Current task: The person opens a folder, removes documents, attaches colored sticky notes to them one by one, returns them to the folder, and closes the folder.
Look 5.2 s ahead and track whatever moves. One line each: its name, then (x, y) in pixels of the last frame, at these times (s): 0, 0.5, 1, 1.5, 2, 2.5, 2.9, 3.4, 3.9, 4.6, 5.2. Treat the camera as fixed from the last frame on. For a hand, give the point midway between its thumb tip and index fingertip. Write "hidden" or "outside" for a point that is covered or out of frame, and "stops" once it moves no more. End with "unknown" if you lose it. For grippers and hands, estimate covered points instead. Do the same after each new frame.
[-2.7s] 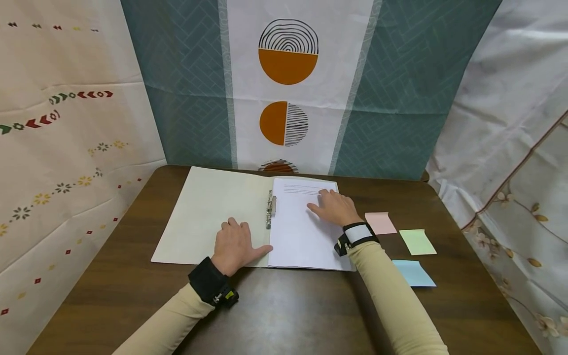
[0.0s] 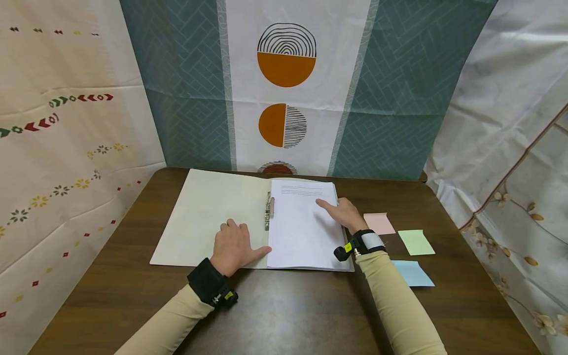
cream folder with metal clip: (255, 219) (255, 219) (255, 219) (255, 219) (255, 219) (255, 219) (255, 219) (255, 219) (254, 218) (251, 217) (238, 214)
stack of white documents: (305, 221) (304, 220) (302, 217) (299, 214) (304, 211) (303, 212) (303, 211) (306, 214) (309, 219) (315, 218) (320, 219)
left hand: (251, 246) (251, 246) (249, 246) (250, 246) (251, 246) (250, 247) (250, 247) (251, 246) (250, 246) (248, 244) (233, 240)
right hand: (325, 201) (322, 201) (321, 201) (316, 194) (319, 197) (318, 196) (317, 198) (317, 211) (326, 211) (335, 213) (339, 215)

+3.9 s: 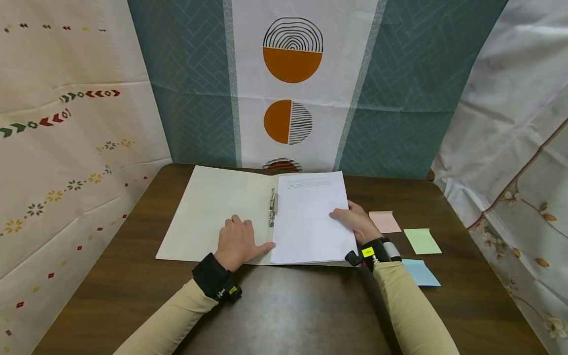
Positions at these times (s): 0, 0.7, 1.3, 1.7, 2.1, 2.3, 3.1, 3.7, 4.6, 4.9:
cream folder with metal clip: (259, 215) (256, 214) (243, 210) (235, 207) (227, 203) stops
stack of white documents: (313, 216) (319, 215) (324, 217) (327, 216) (331, 219) (329, 221) (311, 242) (304, 257) stops
left hand: (255, 243) (253, 240) (238, 236) (229, 229) (221, 226) stops
right hand: (331, 208) (339, 211) (344, 212) (349, 213) (352, 216) (350, 218) (332, 235) (322, 246) (325, 247) (333, 245)

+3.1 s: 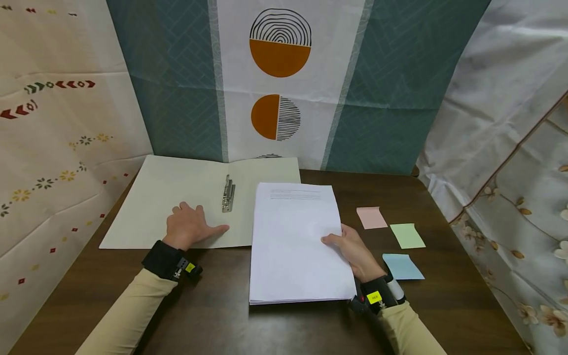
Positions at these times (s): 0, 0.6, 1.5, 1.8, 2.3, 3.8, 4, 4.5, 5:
stack of white documents: (299, 240) (292, 255) stops
right hand: (321, 232) (311, 243) (313, 244) (322, 242) (332, 237) (350, 213) (355, 212) (365, 209) (366, 210)

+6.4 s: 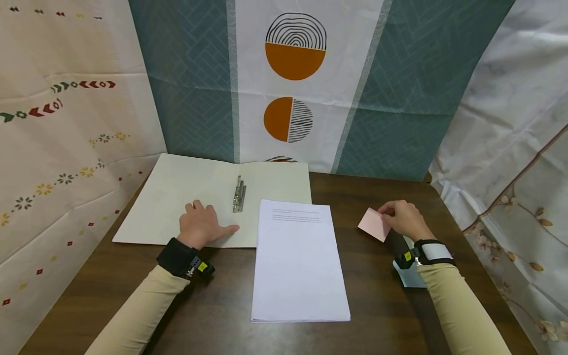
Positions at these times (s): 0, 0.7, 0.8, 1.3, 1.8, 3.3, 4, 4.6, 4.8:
pink sticky note: (374, 225) (373, 224) (371, 224) (358, 226) (343, 228) (310, 240) (306, 237) (308, 239) (306, 242)
left hand: (218, 226) (220, 212) (225, 207) (242, 206) (260, 210) (296, 226) (289, 223) stops
right hand: (379, 216) (377, 213) (376, 213) (362, 213) (344, 215) (311, 226) (320, 226) (317, 228) (316, 230)

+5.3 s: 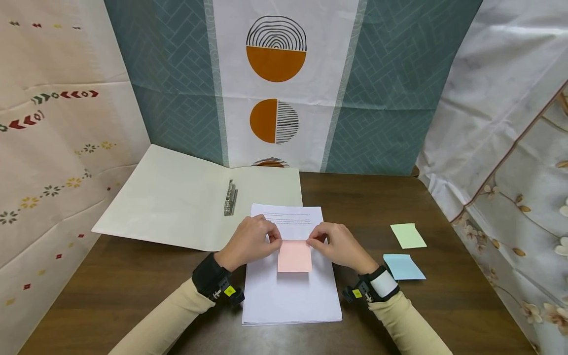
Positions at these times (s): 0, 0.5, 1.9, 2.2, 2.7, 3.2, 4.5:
pink sticky note: (295, 256) (293, 274) (293, 280) (293, 277) (287, 279) (287, 283) (291, 282)
left hand: (275, 242) (273, 259) (275, 264) (276, 262) (275, 263) (274, 263) (278, 267)
right hand: (306, 245) (305, 260) (304, 267) (303, 264) (291, 272) (294, 282) (303, 279)

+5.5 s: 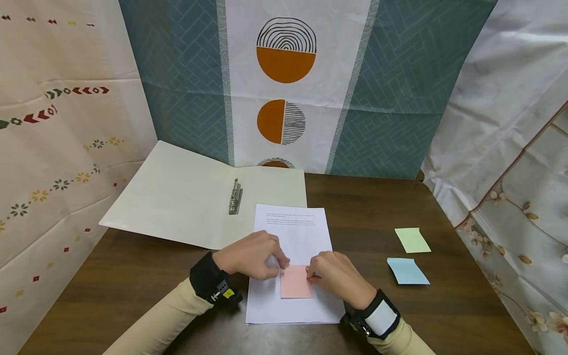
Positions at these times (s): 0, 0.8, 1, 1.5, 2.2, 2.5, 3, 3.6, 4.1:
blue sticky note: (407, 271) (407, 271) (407, 271) (407, 271) (407, 271) (407, 271) (398, 277) (400, 279) (383, 274)
right hand: (308, 280) (306, 281) (308, 276) (345, 263) (376, 258) (386, 259) (392, 266) (396, 261) (382, 255)

